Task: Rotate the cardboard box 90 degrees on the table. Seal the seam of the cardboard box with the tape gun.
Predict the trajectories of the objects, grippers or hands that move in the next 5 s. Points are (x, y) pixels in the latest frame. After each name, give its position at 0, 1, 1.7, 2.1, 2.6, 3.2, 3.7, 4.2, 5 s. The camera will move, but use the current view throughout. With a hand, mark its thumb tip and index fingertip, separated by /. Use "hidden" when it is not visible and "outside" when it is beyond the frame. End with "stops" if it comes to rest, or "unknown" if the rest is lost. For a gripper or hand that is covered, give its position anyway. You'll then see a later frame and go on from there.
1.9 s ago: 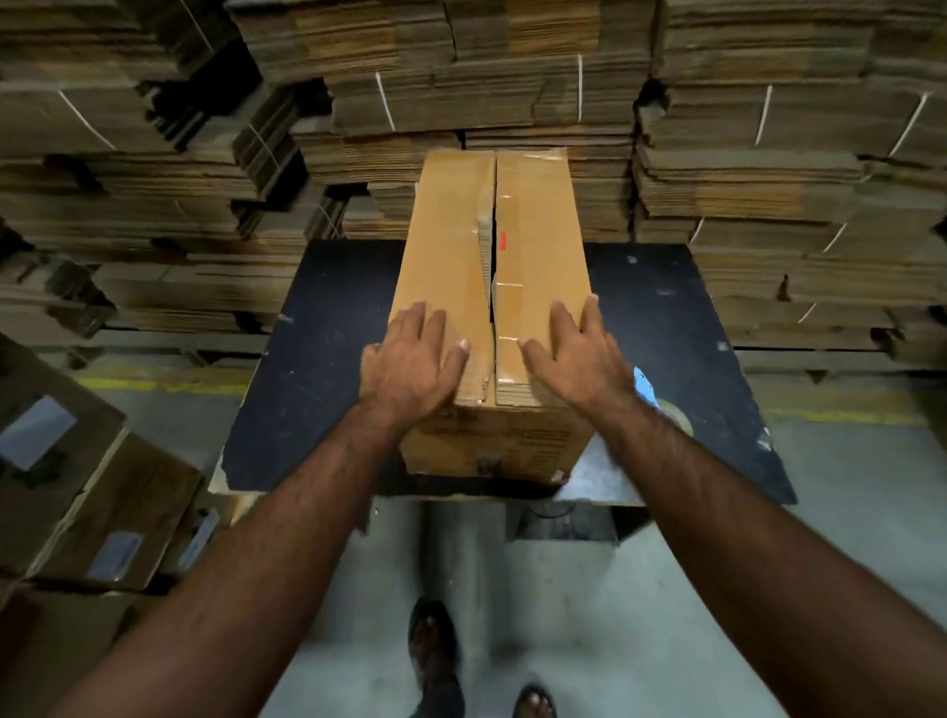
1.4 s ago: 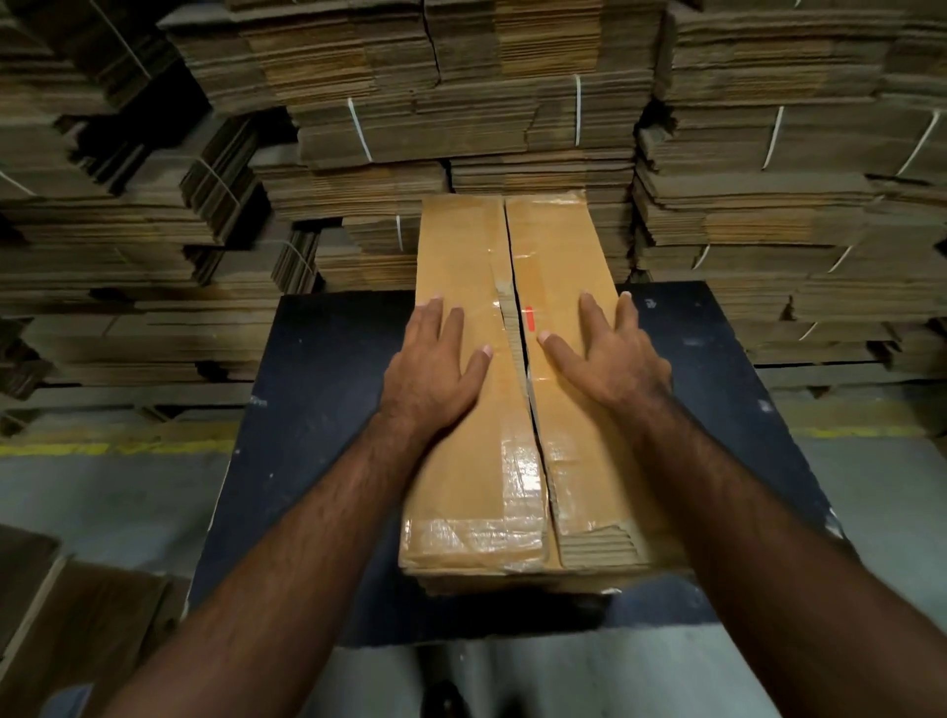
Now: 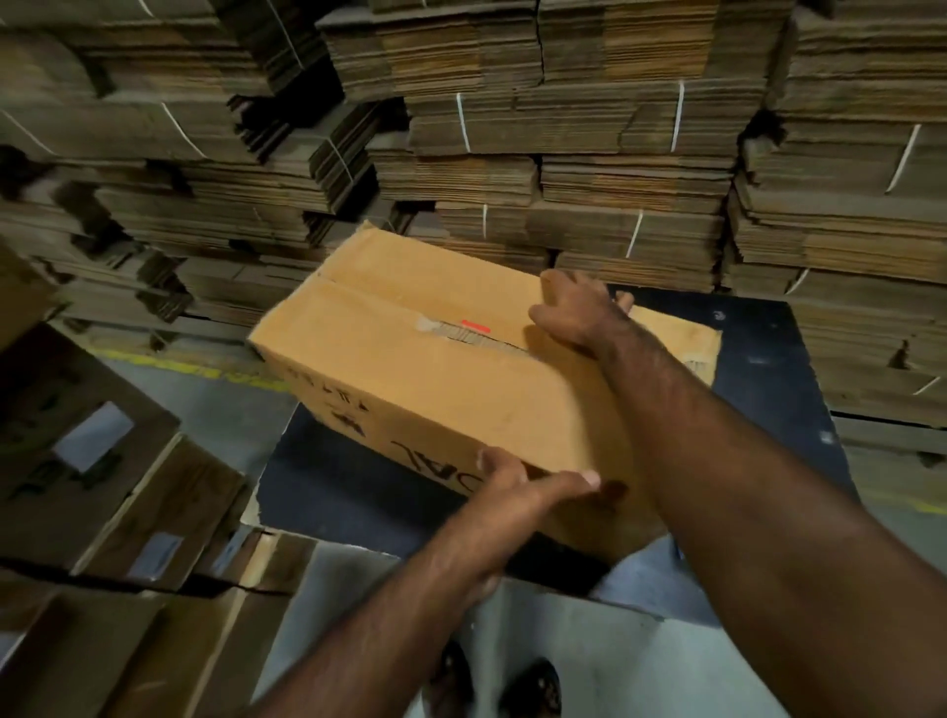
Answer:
brown cardboard box: (481, 378) (481, 342) (484, 356) (509, 374) (513, 385) stops
blue tape gun: (727, 534) (727, 534) (727, 534) (727, 534) (733, 543) (747, 521) (887, 291) (551, 318) (615, 326)
left hand: (597, 476)/(516, 440) (423, 341)/(430, 297) (384, 310)/(369, 274) (405, 333)/(387, 293) (611, 443)/(577, 342) (622, 455)/(577, 338) (632, 448)/(584, 342) (473, 218)/(501, 281) (569, 274)/(574, 285)
right hand: (533, 312)/(545, 283) (472, 363)/(506, 303) (630, 338)/(680, 318) (665, 349)/(712, 325) (755, 524)/(765, 523) (731, 522)/(764, 497) (887, 276)/(900, 256) (552, 351)/(549, 279) (587, 365)/(631, 295)

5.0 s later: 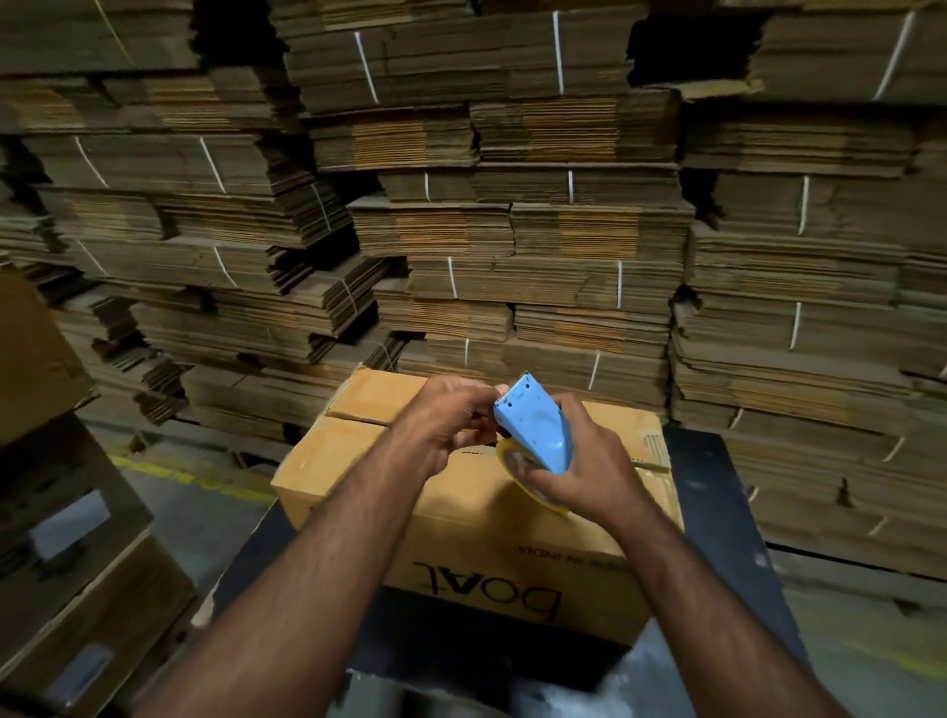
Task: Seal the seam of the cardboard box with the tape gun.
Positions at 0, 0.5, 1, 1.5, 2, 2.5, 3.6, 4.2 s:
blue tape gun: (536, 434) (490, 415) (404, 408) (375, 411) (368, 413) (372, 413) (421, 419) (415, 426)
left hand: (501, 393)/(506, 402) (421, 367)/(426, 383) (304, 377)/(306, 390) (301, 413)/(304, 420) (311, 424)/(299, 421) (325, 434)/(316, 404) (351, 435)/(338, 397) (338, 406)/(322, 416)
right hand: (510, 460)/(544, 410) (478, 449)/(495, 387) (387, 424)/(390, 367) (343, 414)/(354, 384) (335, 415)/(349, 395) (343, 418)/(352, 393) (404, 422)/(392, 393) (395, 427)/(386, 399)

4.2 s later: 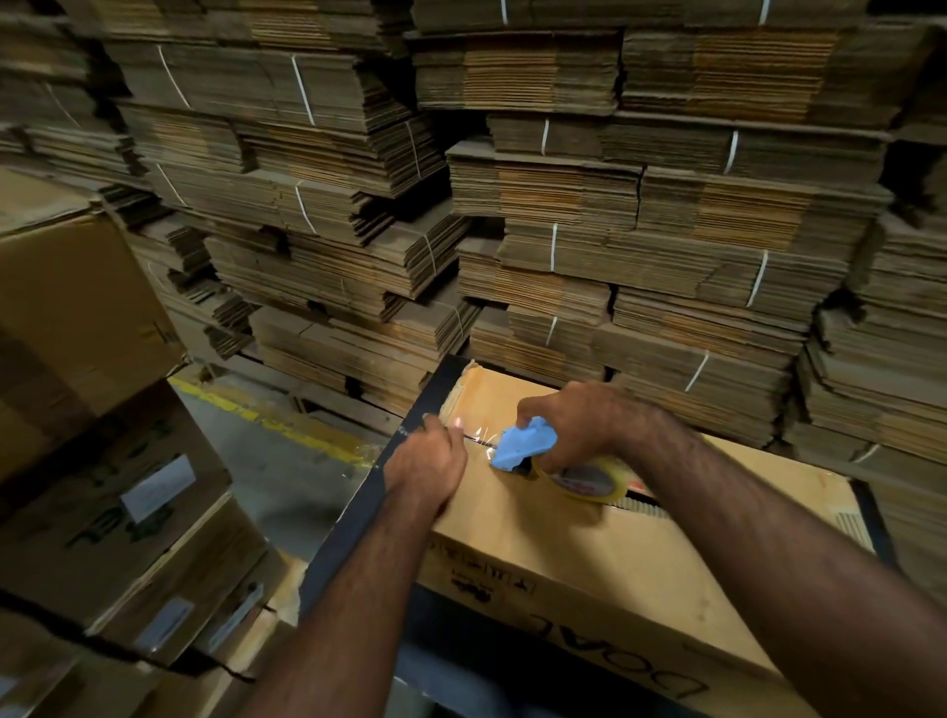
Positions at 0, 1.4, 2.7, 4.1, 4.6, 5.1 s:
blue tape gun: (549, 457) (609, 467) (699, 499) (678, 494) (695, 499) (770, 533)
left hand: (458, 420)/(432, 422) (477, 413)/(455, 374) (532, 435)/(490, 392) (572, 487)/(550, 429) (626, 577)/(591, 459) (677, 559)/(615, 451)
right hand: (536, 465)/(520, 422) (600, 469)/(568, 426) (692, 503)/(652, 448) (663, 495)/(628, 446) (689, 503)/(646, 451) (767, 546)/(708, 484)

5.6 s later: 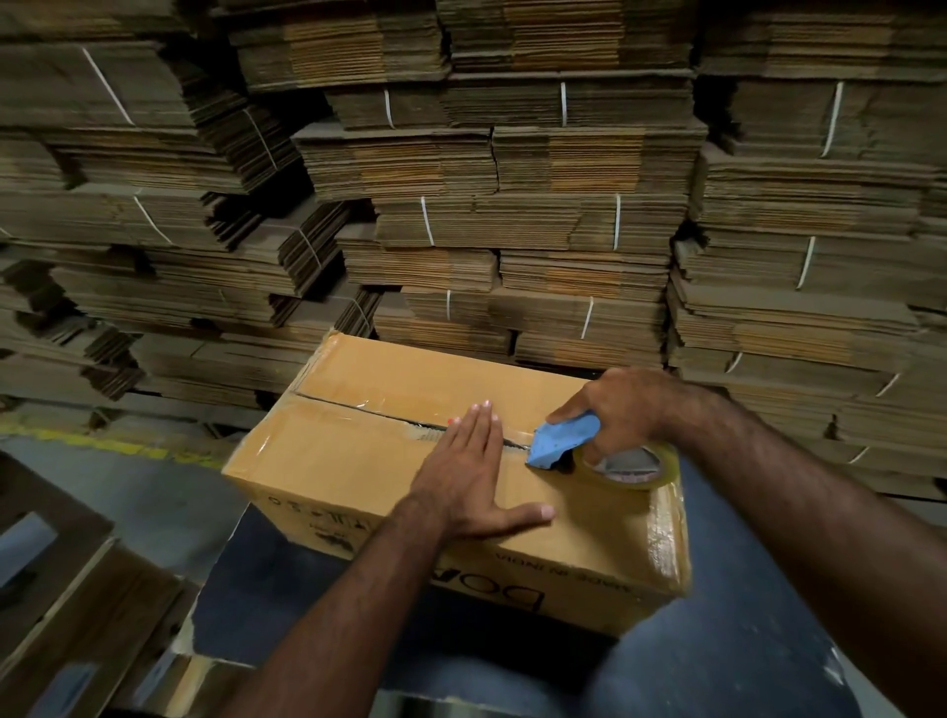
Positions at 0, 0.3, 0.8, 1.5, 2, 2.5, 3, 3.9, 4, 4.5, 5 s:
blue tape gun: (592, 447) (595, 449) (620, 451) (665, 467) (667, 467) (736, 480) (732, 483) (781, 506) (781, 504) (792, 511) (790, 531)
left hand: (549, 511)/(498, 412) (555, 525)/(505, 423) (564, 530)/(517, 421) (587, 555)/(546, 445) (613, 557)/(567, 440) (630, 553)/(575, 432) (668, 531)/(620, 421) (679, 579)/(640, 454) (681, 578)/(649, 453) (702, 554)/(682, 459) (701, 553)/(685, 463)
right hand: (579, 459)/(545, 416) (578, 460)/(544, 415) (605, 462)/(565, 415) (641, 471)/(601, 425) (639, 468)/(601, 422) (708, 482)/(657, 430) (702, 489)/(658, 433) (751, 507)/(705, 449) (752, 505)/(706, 448) (762, 522)/(723, 449) (770, 538)/(733, 472)

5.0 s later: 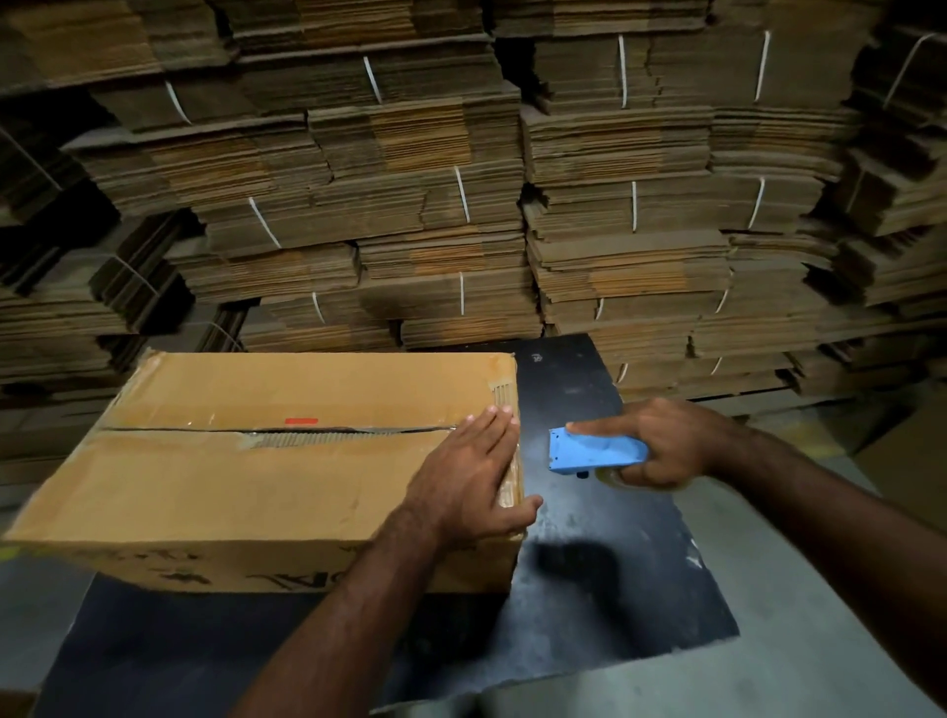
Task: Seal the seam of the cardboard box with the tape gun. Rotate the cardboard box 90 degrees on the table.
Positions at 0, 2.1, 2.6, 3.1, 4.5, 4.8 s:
blue tape gun: (602, 454) (600, 553) (582, 586) stops
right hand: (602, 464)/(566, 411) (572, 582)/(570, 527) (552, 476)/(555, 449) (509, 416)/(472, 446) (41, 456)/(74, 407) (62, 443)/(92, 400)

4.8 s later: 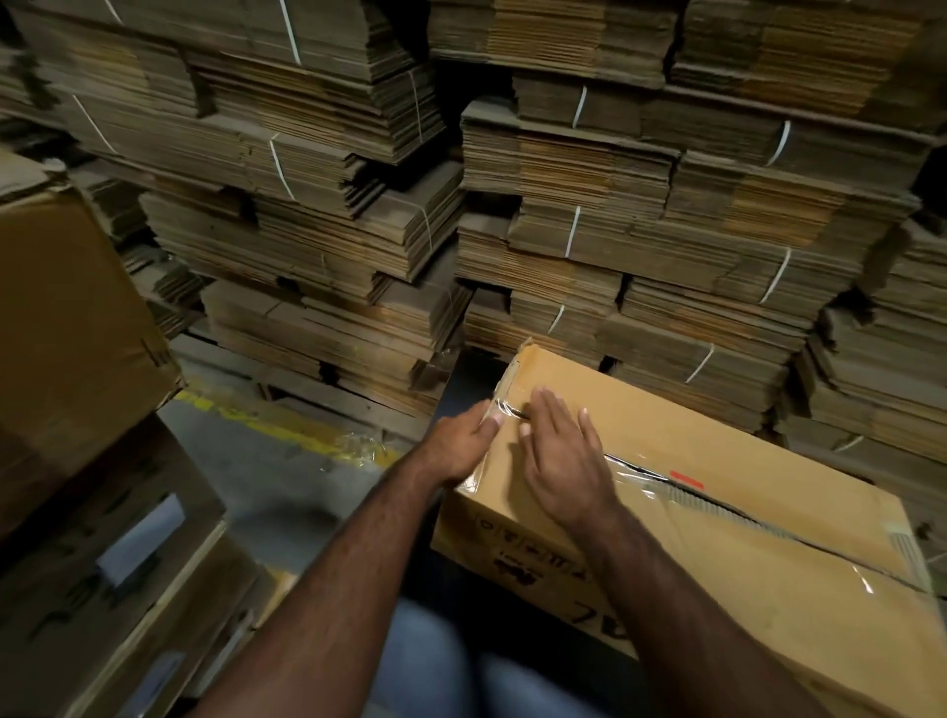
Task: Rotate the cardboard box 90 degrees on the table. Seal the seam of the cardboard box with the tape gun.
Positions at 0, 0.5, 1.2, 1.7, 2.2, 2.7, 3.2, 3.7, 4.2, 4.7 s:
brown cardboard box: (681, 526) (668, 520) (670, 530) (735, 553) (761, 579) (735, 541) stops
left hand: (501, 411)/(497, 400) (606, 504)/(588, 432) (639, 510)/(593, 477) (718, 520)/(683, 481) outside/(689, 613) outside/(754, 603) outside/(741, 597) outside/(739, 596) outside outside
right hand: (523, 426)/(535, 389) (653, 420)/(688, 389) (779, 486)/(791, 460) (882, 619)/(887, 568) outside/(942, 694) outside outside outside outside outside

